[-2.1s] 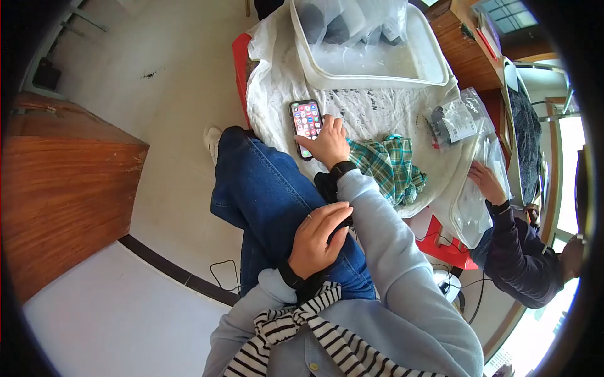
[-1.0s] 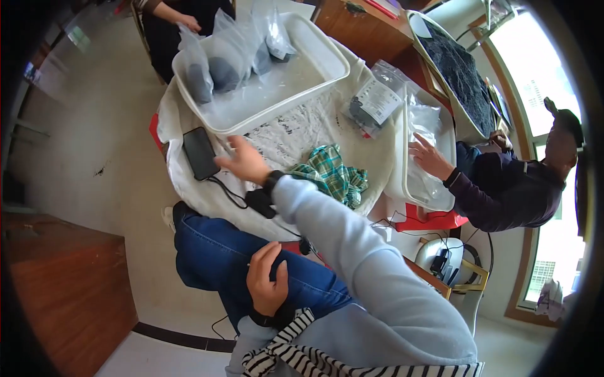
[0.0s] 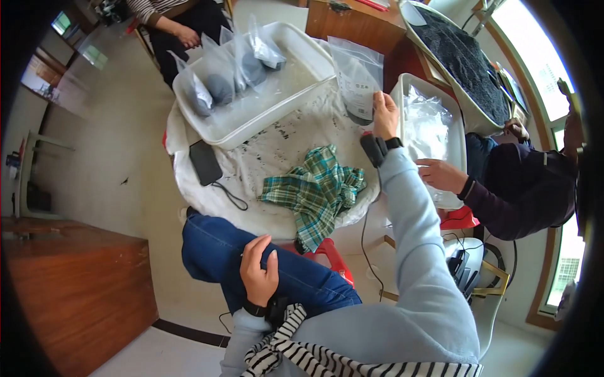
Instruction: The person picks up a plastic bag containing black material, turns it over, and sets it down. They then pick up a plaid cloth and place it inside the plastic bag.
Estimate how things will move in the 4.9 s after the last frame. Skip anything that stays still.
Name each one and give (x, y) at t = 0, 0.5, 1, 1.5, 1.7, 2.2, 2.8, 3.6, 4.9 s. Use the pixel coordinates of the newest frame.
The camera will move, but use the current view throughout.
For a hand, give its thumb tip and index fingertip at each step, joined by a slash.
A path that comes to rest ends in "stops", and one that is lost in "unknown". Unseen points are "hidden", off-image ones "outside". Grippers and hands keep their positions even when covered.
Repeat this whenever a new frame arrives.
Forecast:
clear labeled zip bag with black material: (358, 81) (222, 215) (146, 275) (135, 290) (137, 286) (135, 296) (146, 292) (140, 293) (136, 294)
green plaid cloth: (316, 191) (316, 191) (316, 191) (316, 191) (316, 191) (309, 195) (314, 229) (313, 229) (307, 238)
left hand: (271, 252)/(266, 240) (242, 260)/(229, 218) (166, 292)/(170, 260) (153, 302)/(153, 272) (154, 302)/(158, 273) (152, 305)/(154, 267) (173, 293)/(174, 257) (166, 295)/(171, 262) (168, 297)/(171, 267)
right hand: (376, 93)/(369, 94) (302, 145)/(284, 157) (363, 163)/(352, 162) (305, 187)/(299, 188) (271, 203)/(269, 195) (275, 190)/(277, 180) (235, 275)/(223, 263) (244, 295)/(240, 284) (224, 298)/(224, 290)

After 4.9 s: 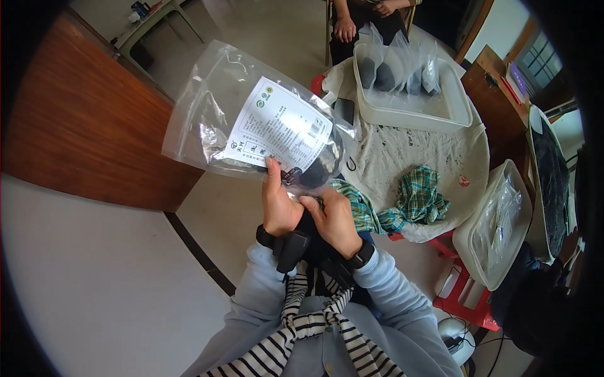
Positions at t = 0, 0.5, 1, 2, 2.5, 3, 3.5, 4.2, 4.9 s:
clear labeled zip bag with black material: (262, 120) (249, 121) (230, 127) (218, 151) (255, 127) (226, 119) (246, 120) (239, 133) (280, 140)
green plaid cloth: (406, 203) (397, 203) (379, 207) (392, 207) (402, 201) (387, 205) (433, 212) (426, 204) (426, 204)
left hand: (265, 157)/(287, 142) (250, 158)/(270, 138) (236, 163)/(267, 138) (214, 168)/(239, 141) (244, 185)/(248, 158) (230, 154)/(252, 130) (233, 160)/(259, 136) (224, 171)/(248, 149) (236, 175)/(268, 148)
right hand: (304, 201)/(308, 197) (329, 180)/(312, 181) (286, 212)/(286, 208) (338, 160)/(311, 157) (341, 178)/(332, 177) (342, 192)/(339, 199) (477, 206)/(489, 188) (478, 294)/(457, 297) (378, 179)/(377, 150)

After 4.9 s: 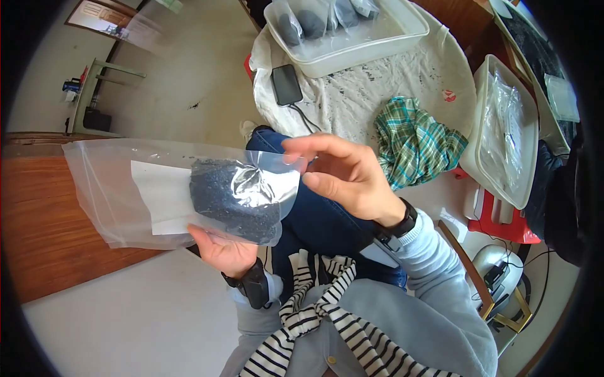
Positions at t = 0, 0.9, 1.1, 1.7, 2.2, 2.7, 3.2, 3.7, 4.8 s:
clear labeled zip bag with black material: (187, 193) (195, 194) (202, 187) (234, 166) (243, 170) (250, 171) (252, 167) (266, 169) (258, 187)
left hand: (182, 233)/(197, 191) (193, 229)/(209, 192) (205, 223)/(223, 193) (217, 215)/(247, 180) (214, 223)/(251, 184) (215, 223)/(252, 185) (220, 219)/(255, 185) (221, 218)/(250, 185) (166, 223)/(206, 173)
right hand: (307, 180)/(291, 143) (371, 153)/(363, 147) (366, 154)/(359, 137) (340, 171)/(328, 171) (343, 179)/(334, 188) (349, 181)/(338, 189) (346, 180)/(339, 190) (345, 183)/(340, 190) (446, 130)/(450, 129)

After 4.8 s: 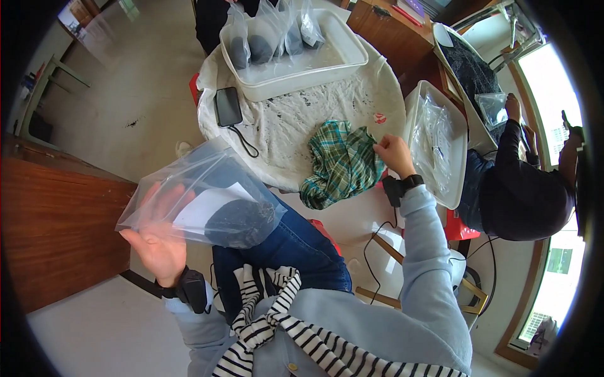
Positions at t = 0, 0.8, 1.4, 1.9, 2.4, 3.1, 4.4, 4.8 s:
clear labeled zip bag with black material: (208, 200) (205, 204) (189, 234) (214, 217) (212, 198) (210, 198) (214, 207) (197, 213)
green plaid cloth: (342, 163) (340, 166) (220, 195) (245, 210) (245, 234) (243, 231) (260, 218) (377, 112)
left hand: (115, 234)/(156, 184) (141, 216)/(175, 176) (202, 226)/(192, 180) (228, 228)/(213, 178) (228, 225)/(214, 173) (210, 219)/(224, 180) (187, 211)/(224, 187) (154, 208)/(202, 172)
right hand: (380, 148)/(384, 147) (376, 149)/(367, 156) (254, 198)/(218, 165) (235, 255)/(232, 227) (218, 233)/(211, 226) (214, 224)/(204, 208) (237, 199)/(217, 172) (451, 42)/(428, 20)

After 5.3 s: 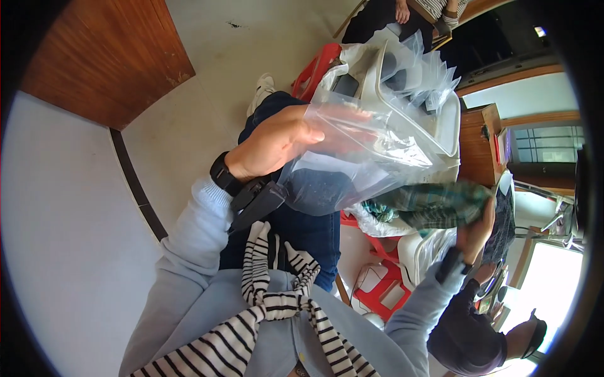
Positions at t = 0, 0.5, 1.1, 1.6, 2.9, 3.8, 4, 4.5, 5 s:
clear labeled zip bag with black material: (347, 156) (356, 152) (359, 154) (356, 203) (378, 177) (385, 179) (380, 165) (387, 160) (371, 172)
green plaid cloth: (429, 205) (431, 205) (443, 215) (409, 178) (423, 196) (469, 234) (470, 265) (446, 195) (420, 168)
left hand: (320, 130)/(361, 120) (321, 113)/(352, 108) (349, 115)/(370, 114) (366, 182)/(384, 170) (380, 148)/(380, 122) (391, 131)/(385, 129) (380, 118)/(369, 107) (387, 134)/(370, 116) (395, 148)/(383, 124)
right hand: (500, 214)/(492, 195) (483, 213)/(474, 194) (416, 217)/(422, 195) (398, 166)/(412, 149) (422, 191)/(414, 186) (493, 255)/(488, 223) (499, 299)/(509, 258) (493, 200)/(509, 184) (413, 177)/(433, 141)

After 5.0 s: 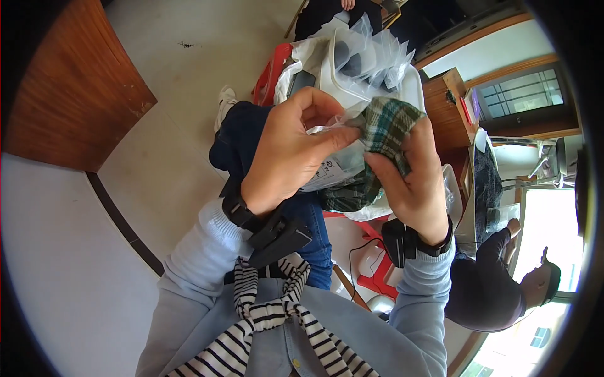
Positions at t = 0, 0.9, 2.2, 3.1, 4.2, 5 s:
clear labeled zip bag with black material: (335, 160) (327, 160) (348, 156) (355, 159) (360, 161) (354, 158)
green plaid cloth: (382, 146) (365, 137) (393, 134) (399, 164) (388, 165) (460, 170)
left hand: (353, 133)/(337, 113) (345, 120)/(342, 119) (345, 106)/(335, 115) (343, 98)/(337, 108) (354, 107)/(341, 115) (330, 96)/(333, 104)
right hand: (377, 156)/(389, 117) (353, 146)/(361, 95) (383, 146)/(385, 108) (404, 168)/(416, 149) (385, 176)/(399, 153) (511, 172)/(508, 147)

